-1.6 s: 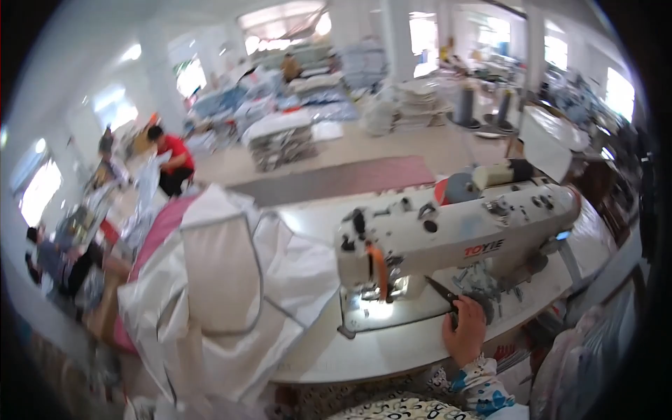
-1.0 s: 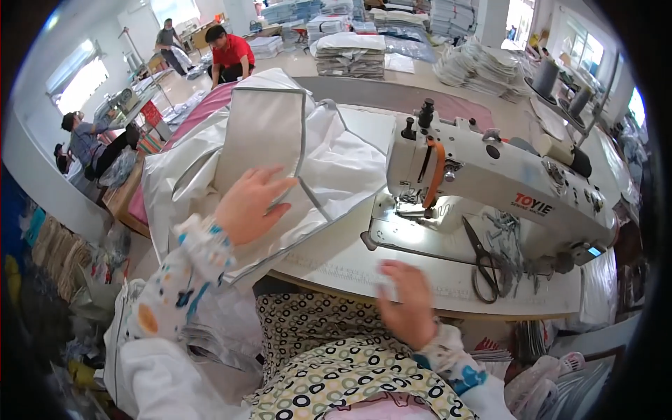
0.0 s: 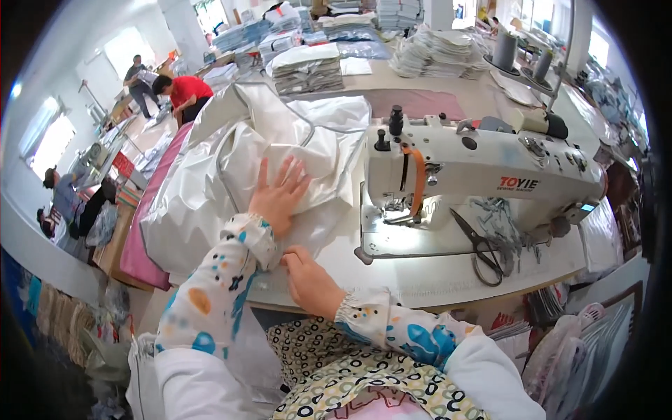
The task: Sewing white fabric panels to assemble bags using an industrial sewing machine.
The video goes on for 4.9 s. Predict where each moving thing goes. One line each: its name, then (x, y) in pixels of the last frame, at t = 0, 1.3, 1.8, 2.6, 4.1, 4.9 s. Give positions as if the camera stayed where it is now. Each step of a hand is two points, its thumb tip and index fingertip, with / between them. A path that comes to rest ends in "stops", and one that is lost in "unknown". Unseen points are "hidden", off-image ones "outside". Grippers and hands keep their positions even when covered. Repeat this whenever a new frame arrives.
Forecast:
glossy white bag with grey trim: (252, 173) (292, 280) (306, 314) (326, 279) (345, 287) (352, 296)
stack of grey-edged white panels: (588, 362) (588, 362) (588, 362) hidden (607, 351) (607, 351)
left hand: (292, 199)/(301, 185) (326, 236)/(330, 214) (348, 223)/(349, 202) (308, 210)/(314, 198) (330, 207)/(332, 188) (322, 207)/(327, 187)
right hand: (291, 278)/(280, 258) (345, 327)/(336, 318) (363, 296)/(366, 277) unknown

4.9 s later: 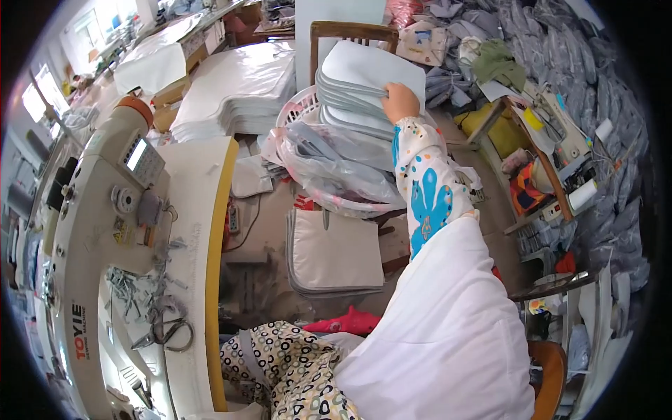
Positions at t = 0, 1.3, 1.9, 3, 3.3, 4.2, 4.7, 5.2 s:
glossy white bag with grey trim: (236, 415) hidden hidden outside stops
white mesh panel with grey edge: (373, 68) outside outside outside outside outside stops
right hand: (386, 98)/(385, 89) outside outside outside outside outside outside outside

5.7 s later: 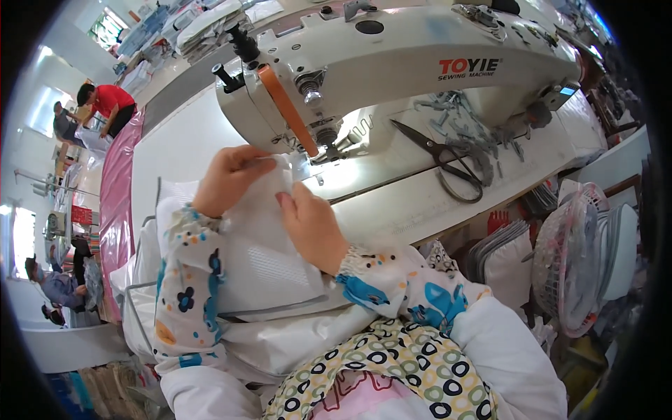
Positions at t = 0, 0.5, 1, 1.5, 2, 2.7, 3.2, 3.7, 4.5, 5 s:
glossy white bag with grey trim: (268, 336) (268, 336) (268, 336) (268, 336) (284, 289) (296, 288) (287, 284) (245, 283) (190, 223) (203, 214)
white mesh panel with grey edge: (247, 236) (282, 246) (281, 234) (253, 213) (219, 185) (237, 189) (207, 185) (224, 153) stops
left hand: (269, 168)/(272, 164) (298, 169)/(295, 161) (288, 163)/(287, 152) (298, 289)/(304, 254) (266, 220)/(257, 191) (295, 236)/(315, 213) (291, 209)/(299, 188) (329, 316)/(328, 315) (256, 332)/(257, 320) (259, 254)/(239, 257)
right hand: (277, 196)/(287, 201) (316, 203)/(317, 184) (321, 197)/(316, 181) (386, 248)/(364, 231) (349, 275)/(335, 266) (363, 246)/(329, 230) (326, 220)/(311, 207) (304, 220)/(289, 188) (293, 260)/(285, 243) (323, 254)/(314, 246)

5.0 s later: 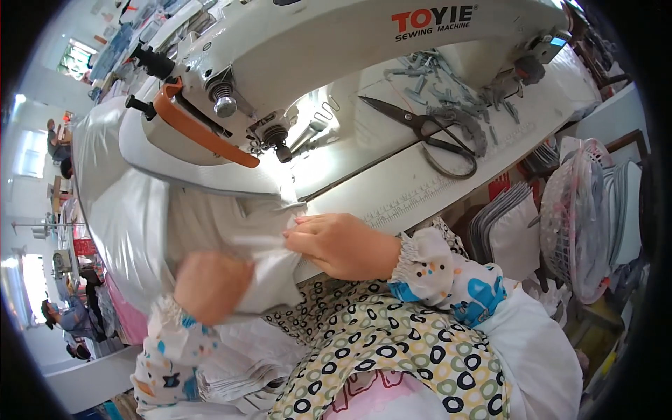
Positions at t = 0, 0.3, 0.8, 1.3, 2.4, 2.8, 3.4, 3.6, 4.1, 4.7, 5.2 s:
black metal scissors: (420, 125) (420, 125) (420, 125) (420, 125) (420, 125) (420, 125) (397, 202) (339, 239) (316, 230) (319, 223) (341, 247)
glossy white bag with grey trim: (178, 231) (167, 253) (200, 276) (212, 279) (178, 270) (179, 265) (171, 263) stops
white mesh panel with grey edge: (173, 168) (173, 168) (173, 168) (186, 180) (177, 194) (174, 194) (171, 189) (169, 188) (171, 186) stops
left hand: (243, 262)/(224, 268) (241, 234)/(232, 233) (197, 243)/(186, 225) (229, 170)/(232, 142) (268, 209)/(275, 190) (265, 216)/(272, 190) (272, 204)/(279, 183) (270, 202)/(280, 182) (272, 202)/(283, 180) (271, 202)/(278, 181) (271, 202)/(277, 182)
right hand: (309, 254)/(298, 246) (299, 264)/(293, 254) (303, 264)/(290, 256) (300, 257)/(298, 251) (303, 247)/(296, 231) (375, 214)/(354, 186) (402, 236)/(406, 208) (332, 261)/(345, 267) (300, 240)/(315, 257) (325, 222)/(309, 253) (339, 265)/(355, 280)

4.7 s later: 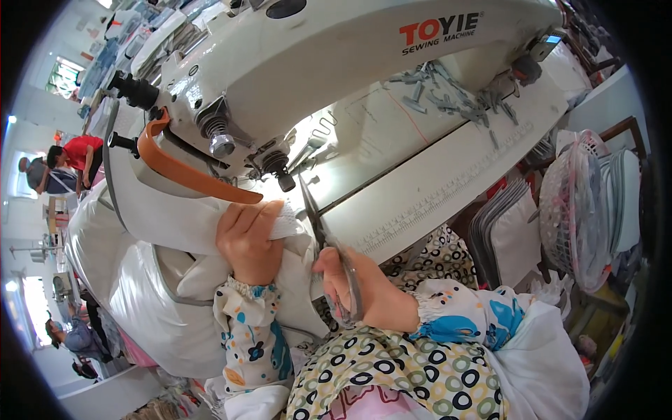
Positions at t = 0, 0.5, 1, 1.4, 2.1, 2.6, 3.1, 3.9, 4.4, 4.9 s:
black metal scissors: (323, 244) (348, 267) (342, 264) (344, 269) (420, 144) stops
glossy white bag with grey trim: (173, 292) (177, 294) (177, 296) (175, 297) (181, 289) (174, 286) (178, 306) (176, 310) (168, 303) (169, 293)
white mesh panel with grey edge: (170, 215) (172, 215) (174, 213) (176, 214) (183, 208) (170, 225) (138, 242) (125, 243) (145, 230) (150, 219)
left hand: (272, 223)/(277, 202) (272, 223)/(277, 202) (275, 222)/(280, 206) (269, 225)/(274, 204) (275, 224)/(283, 203) (270, 219)/(271, 198) (257, 225)/(246, 208) (265, 228)/(259, 213) (270, 224)/(268, 215) (277, 225)/(272, 211)
right hand: (331, 244)/(315, 273) (348, 285)/(364, 297) (333, 288)/(359, 292) (341, 266)/(346, 289) (339, 242)/(327, 227) (301, 243)/(298, 236) (300, 243)/(298, 232) (303, 247)/(301, 238) (306, 248)/(303, 241) (303, 235)/(303, 231)

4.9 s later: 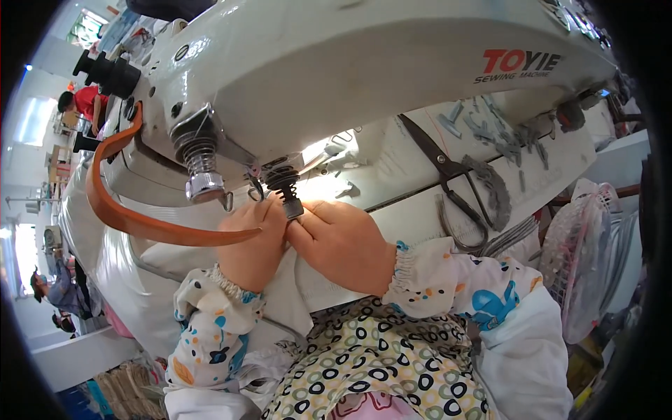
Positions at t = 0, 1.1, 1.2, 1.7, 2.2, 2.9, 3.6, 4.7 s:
white mesh panel with grey edge: (147, 194) (164, 180) (164, 180) (172, 193) (175, 192) (170, 191) (157, 188) (177, 210)
left hand: (280, 222)/(277, 208) (263, 224)/(252, 196) (259, 221)/(250, 195) (262, 211)/(259, 186) (266, 230)/(266, 210) (260, 215)/(273, 194) (242, 227)/(245, 220) (271, 220)/(274, 200)
right hand: (305, 239)/(306, 235) (329, 282)/(312, 273) (325, 283)/(309, 273) (325, 293)/(305, 281) (325, 290)/(304, 277) (343, 272)/(311, 257) (332, 279)/(305, 259) (330, 270)/(304, 252)

